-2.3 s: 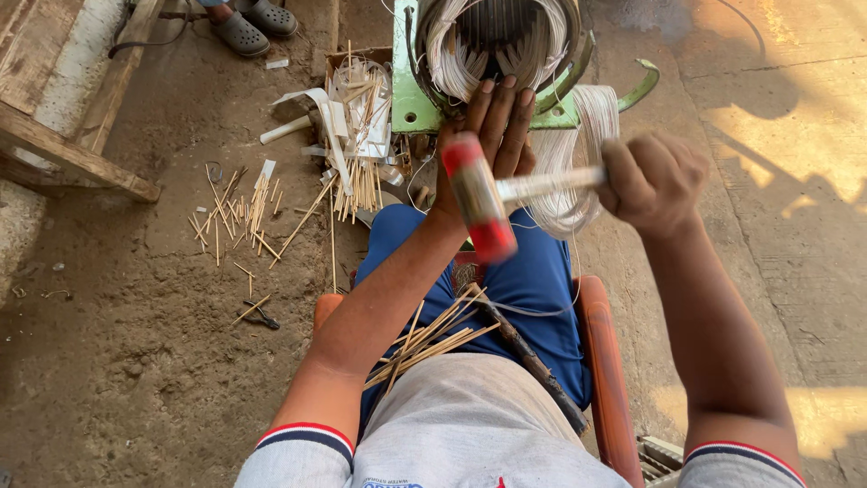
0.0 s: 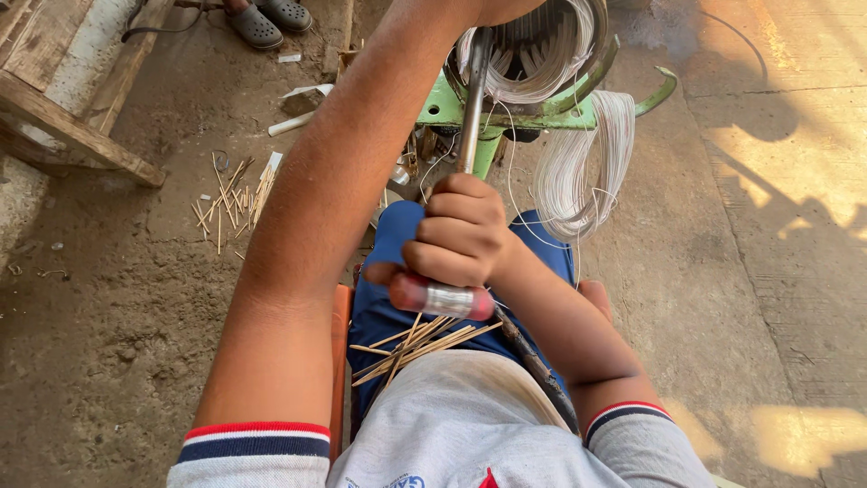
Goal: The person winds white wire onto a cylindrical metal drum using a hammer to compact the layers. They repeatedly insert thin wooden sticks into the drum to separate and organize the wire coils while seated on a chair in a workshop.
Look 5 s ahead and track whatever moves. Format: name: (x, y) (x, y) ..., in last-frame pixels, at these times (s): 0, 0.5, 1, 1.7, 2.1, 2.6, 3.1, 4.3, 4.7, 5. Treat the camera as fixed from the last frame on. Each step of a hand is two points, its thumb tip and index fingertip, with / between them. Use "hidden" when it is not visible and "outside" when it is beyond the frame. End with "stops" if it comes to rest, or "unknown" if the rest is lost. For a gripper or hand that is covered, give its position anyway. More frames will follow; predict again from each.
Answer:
red-faced mallet with metal handle: (458, 224) (410, 196) (397, 340) (532, 346) (722, 286) (589, 134) (628, 113) (657, 151) (739, 232) (662, 250)
cylindrical metal drum with white windings: hidden hidden (542, 43) (517, 52) (503, 37) (515, 35) (519, 39) (529, 33) (516, 23) (526, 19)
right hand: (374, 257)/(427, 250) (351, 212)/(361, 211) (345, 389)/(363, 379) (529, 348)/(535, 322) (645, 284)/(658, 238) (620, 185)/(591, 141) (639, 173)/(637, 105) (672, 186)/(664, 151) (737, 265)/(757, 233) (653, 271)/(674, 252)

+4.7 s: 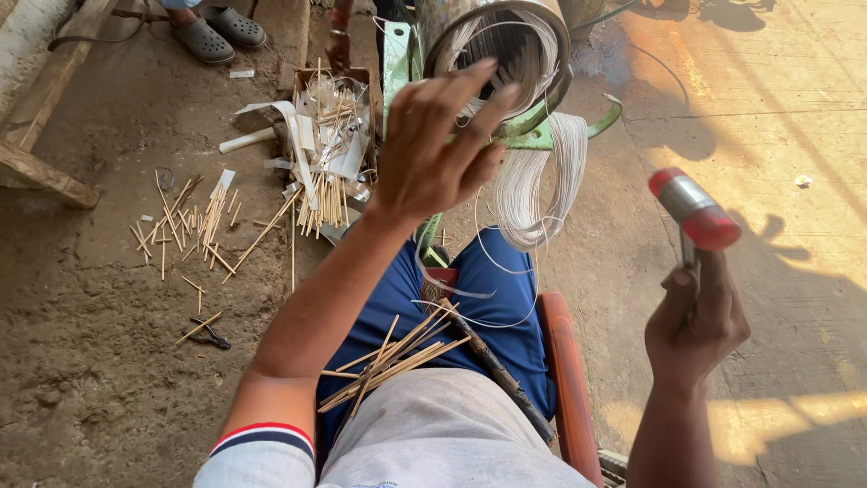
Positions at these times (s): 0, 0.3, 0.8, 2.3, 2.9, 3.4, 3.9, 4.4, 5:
red-faced mallet with metal handle: (690, 237) (617, 259) (554, 272) (584, 208) (720, 173) (540, 162) (558, 156) (539, 167) (598, 195)
cylindrical metal drum with white windings: (496, 52) (487, 49) (480, 57) (467, 79) (485, 80) (491, 75) (486, 82) (490, 70) (485, 66)
green swivel cradle stand: (474, 125) (460, 124) (461, 135) (451, 153) stops
left hand: (490, 130)/(483, 85) outside outside (408, 153)/(440, 137) (432, 152)/(444, 146) (436, 153)/(443, 148) (439, 159)/(448, 149) (428, 150)/(449, 145) (416, 149)/(394, 57)
right hand: (690, 266)/(705, 238) (611, 278)/(627, 260) (557, 295)/(564, 273) (621, 264)/(619, 213) (601, 227)/(588, 186) (575, 234)/(553, 181) (583, 196)/(567, 148) (571, 244)/(566, 199) (555, 256)/(585, 232)

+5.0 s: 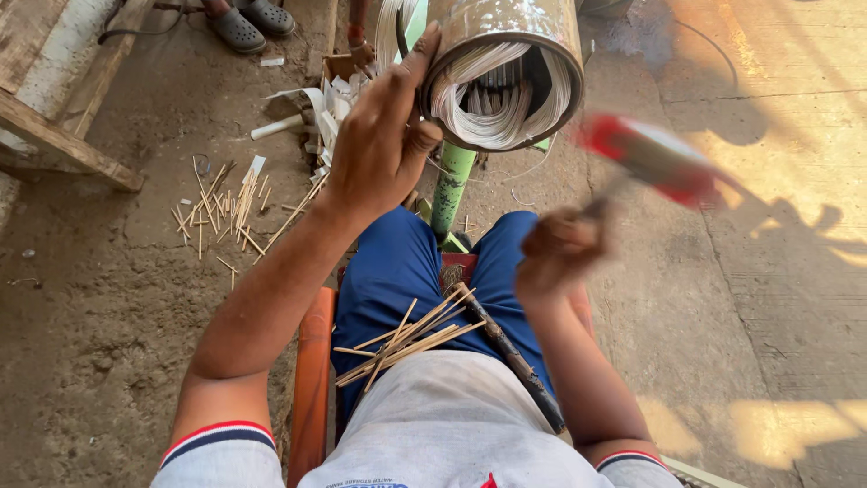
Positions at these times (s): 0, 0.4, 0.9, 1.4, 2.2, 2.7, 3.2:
red-faced mallet with metal handle: (620, 187) (489, 135) (537, 174) (489, 157) (579, 190) (731, 218) (712, 231)
cylindrical metal drum with white windings: (503, 57) (499, 70) (495, 71) (492, 71) (494, 65) (500, 65) (482, 41)
green swivel cradle stand: (477, 133) (477, 133) (477, 133) (477, 133) (477, 133) (477, 133) (496, 114)
left hand: (434, 140)/(415, 51) (458, 128)/(429, 56) (441, 128)/(414, 61) (422, 126)/(414, 53) (455, 134)/(412, 82) (532, 131)/(526, 108) (425, 112)/(419, 56)
right hand: (575, 249)/(606, 225) (501, 209)/(530, 177) (499, 218)/(526, 175) (517, 217)/(513, 184) (591, 247)/(602, 208) (675, 279)/(729, 246) (668, 285)/(714, 253)

